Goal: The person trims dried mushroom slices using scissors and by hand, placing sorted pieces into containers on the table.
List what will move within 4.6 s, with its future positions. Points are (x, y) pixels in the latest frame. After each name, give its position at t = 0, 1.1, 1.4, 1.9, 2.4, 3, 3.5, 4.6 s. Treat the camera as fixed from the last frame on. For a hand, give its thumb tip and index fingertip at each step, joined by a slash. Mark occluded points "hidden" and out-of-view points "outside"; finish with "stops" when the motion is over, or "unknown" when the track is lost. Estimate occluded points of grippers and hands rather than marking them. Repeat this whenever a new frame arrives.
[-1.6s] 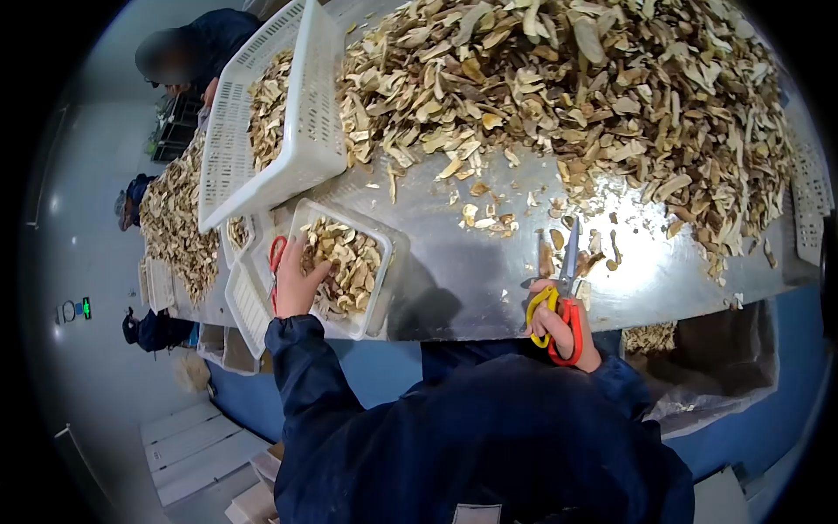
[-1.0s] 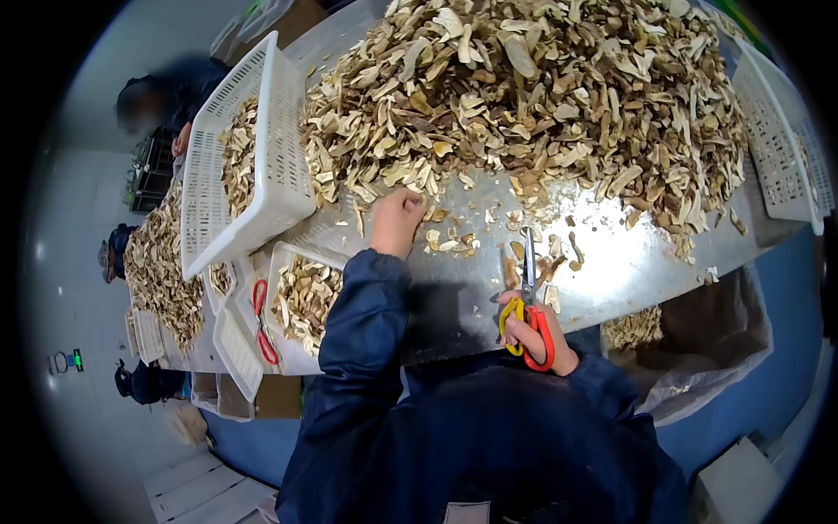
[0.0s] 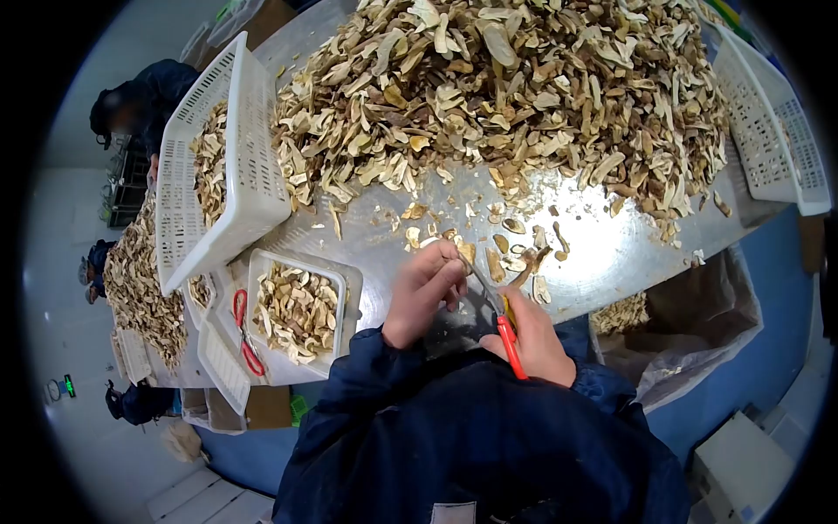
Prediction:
red and yellow handled scissors: (501, 318) (516, 296) (515, 298) (513, 297) (508, 310) (499, 306) (506, 303) (493, 313)
few pale mushroom slices: hidden (395, 203) (372, 226) (394, 208) (422, 221) (421, 263) hidden hidden
small pale mushroom piece: hidden hidden hidden hidden hidden hidden (411, 204) (440, 254)
left hand: (459, 260)/(459, 265) (396, 212)/(389, 206) (374, 198)/(379, 195) (396, 212)/(400, 193) (434, 221)/(433, 231) (425, 235)/(425, 234) (425, 208)/(415, 204) (446, 263)/(442, 262)
right hand: (480, 344)/(500, 293) (505, 316)/(493, 297) (504, 311)/(491, 295) (502, 316)/(491, 296) (487, 337)/(496, 295) (492, 322)/(483, 306) (499, 316)/(485, 300) (477, 338)/(487, 303)

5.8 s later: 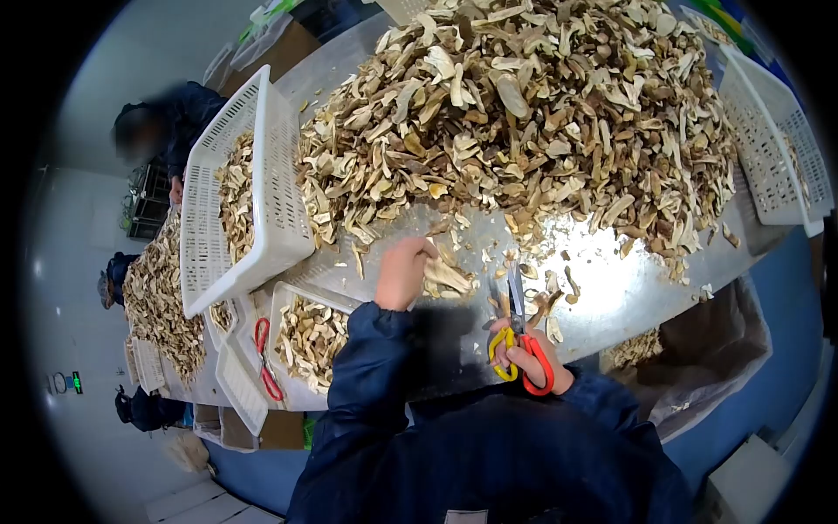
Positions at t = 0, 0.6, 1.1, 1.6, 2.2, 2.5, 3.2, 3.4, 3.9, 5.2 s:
red and yellow handled scissors: (519, 333) (518, 333) (517, 333) (518, 330) (518, 331) (519, 329) (516, 333) (486, 360) (470, 386) (438, 336)
small bunch of dried mushroom pieces: hidden (431, 236) hidden hidden (408, 273) (446, 246) (431, 288) (386, 298) hidden hidden
left hand: (418, 256)/(429, 250) (425, 225)/(433, 215) (453, 255)/(450, 255) (444, 217)/(434, 201) (407, 249)/(414, 242) (456, 250)/(456, 234) (434, 265)/(437, 265) (376, 270)/(385, 267) (439, 281)/(440, 259) (470, 268)/(484, 251)
right hand: (507, 352)/(494, 329) (506, 351)/(496, 329) (508, 349)/(495, 328) (506, 350)/(495, 329) (506, 348)/(495, 328) (505, 348)/(495, 329) (497, 356)/(494, 338) (478, 379)/(491, 359) (455, 403)/(473, 385) (541, 218)/(542, 208)

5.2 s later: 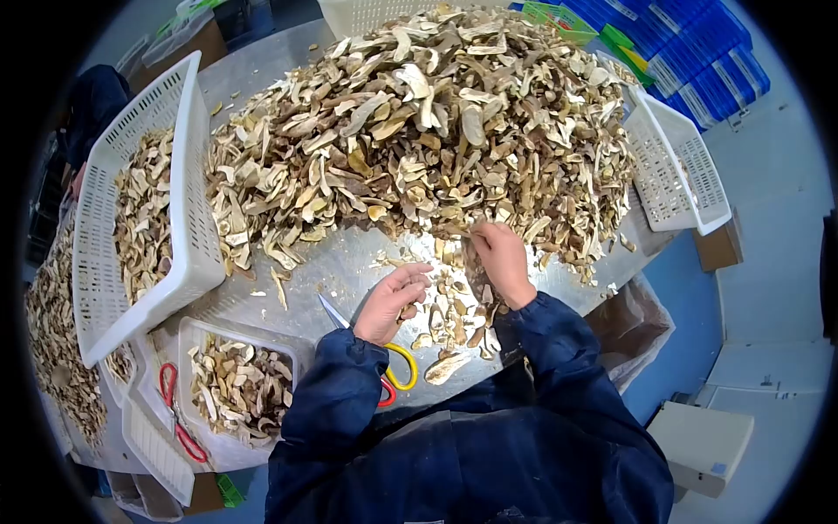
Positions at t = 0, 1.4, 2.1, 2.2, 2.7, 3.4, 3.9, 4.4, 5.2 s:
handful of dried mushroom pieces: (410, 307) (404, 291) (396, 296) (397, 295) (371, 288) stops
left hand: (420, 288)/(429, 270) (396, 266)/(415, 255) (392, 267)/(410, 260) (392, 268)/(408, 260) (353, 260)/(363, 250) (352, 259)/(360, 250) (354, 258)/(360, 248) (348, 257)/(351, 249) (353, 260)/(357, 252)
right hand: (478, 238)/(477, 228) (446, 242)/(450, 231) (487, 252)/(490, 248) (483, 267)/(487, 262) (512, 246)/(503, 251) (433, 244)/(446, 246) (468, 229)/(470, 235) (458, 234)/(453, 240) (417, 287)/(423, 274)

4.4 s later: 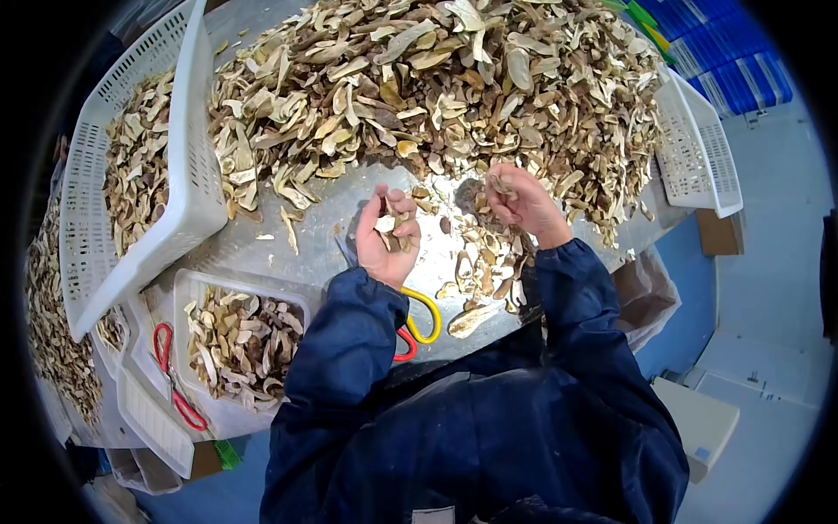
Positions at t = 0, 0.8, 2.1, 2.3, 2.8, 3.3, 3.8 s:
right hand: (500, 177)/(492, 183) (447, 232)/(454, 218) (511, 191)/(517, 191) (514, 203)/(511, 202) (512, 209)/(511, 217) (488, 223)/(487, 219) (453, 242)/(463, 234)

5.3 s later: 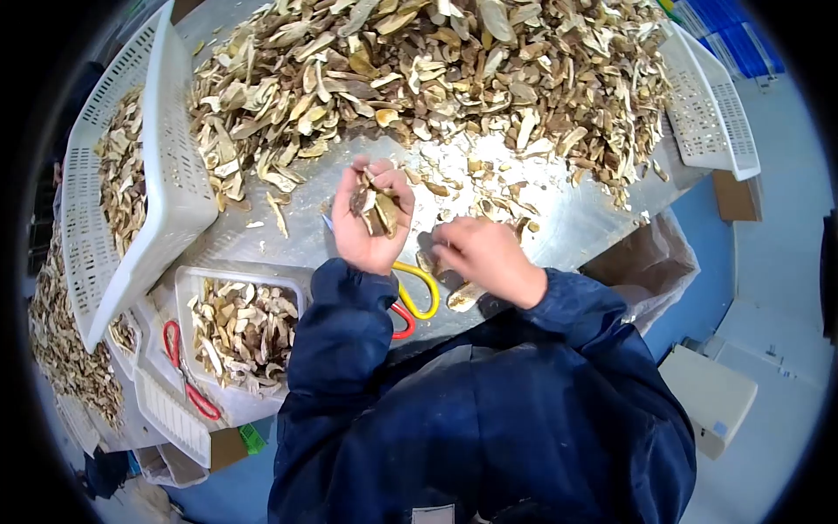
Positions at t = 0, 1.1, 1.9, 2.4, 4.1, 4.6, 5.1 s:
small translucent plastic tray: (244, 333) (244, 333) (244, 333) (247, 330) hidden outside (241, 302)
handful of dried mushroom pieces: (375, 207) (399, 293) (243, 385) hidden hidden hidden hidden
left hand: (347, 169)/(354, 163) (376, 277)/(396, 248) (214, 375)/(211, 357) (230, 401)/(226, 397) unknown
right hand: (442, 250)/(441, 239) (434, 261)/(419, 246) (447, 238)/(440, 222) (457, 235)/(447, 224) unknown

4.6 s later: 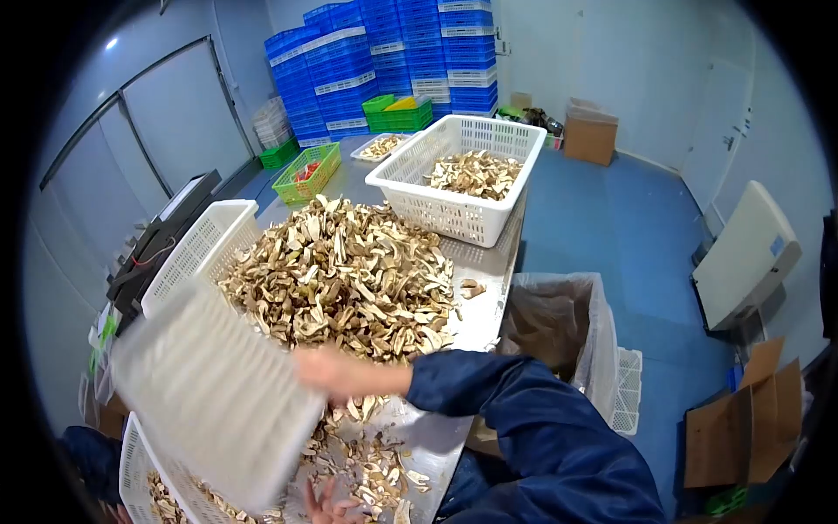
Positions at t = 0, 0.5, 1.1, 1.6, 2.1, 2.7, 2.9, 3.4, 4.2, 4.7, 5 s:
small translucent plastic tray: (216, 390) outside outside stops
curved cream mushroom slice: hidden hidden hidden hidden hidden hidden hidden hidden (392, 425) (391, 447) (381, 468)
heap of mushroom scraps: (380, 474) (380, 474) (380, 474) (397, 476) (470, 428) (506, 408) (506, 408) (506, 408) hidden hidden hidden
left hand: (330, 516)/(327, 493) outside outside/(394, 510) (404, 501)/(346, 495) (470, 447)/(435, 428) (342, 472)/(312, 472) (364, 455)/(333, 448) (459, 430)/(447, 401) (418, 504)/(429, 503) (391, 473)/(396, 455) (382, 476)/(377, 470)
right hand: (295, 368)/(296, 372) outside/(339, 522) (423, 458)/(415, 431) (348, 467)/(329, 450) (415, 427)/(411, 427) (514, 362)/(503, 369) (504, 367)/(495, 371) (478, 347)/(475, 344) (399, 425)/(394, 418) (390, 452)/(387, 446) (385, 474)/(382, 471)

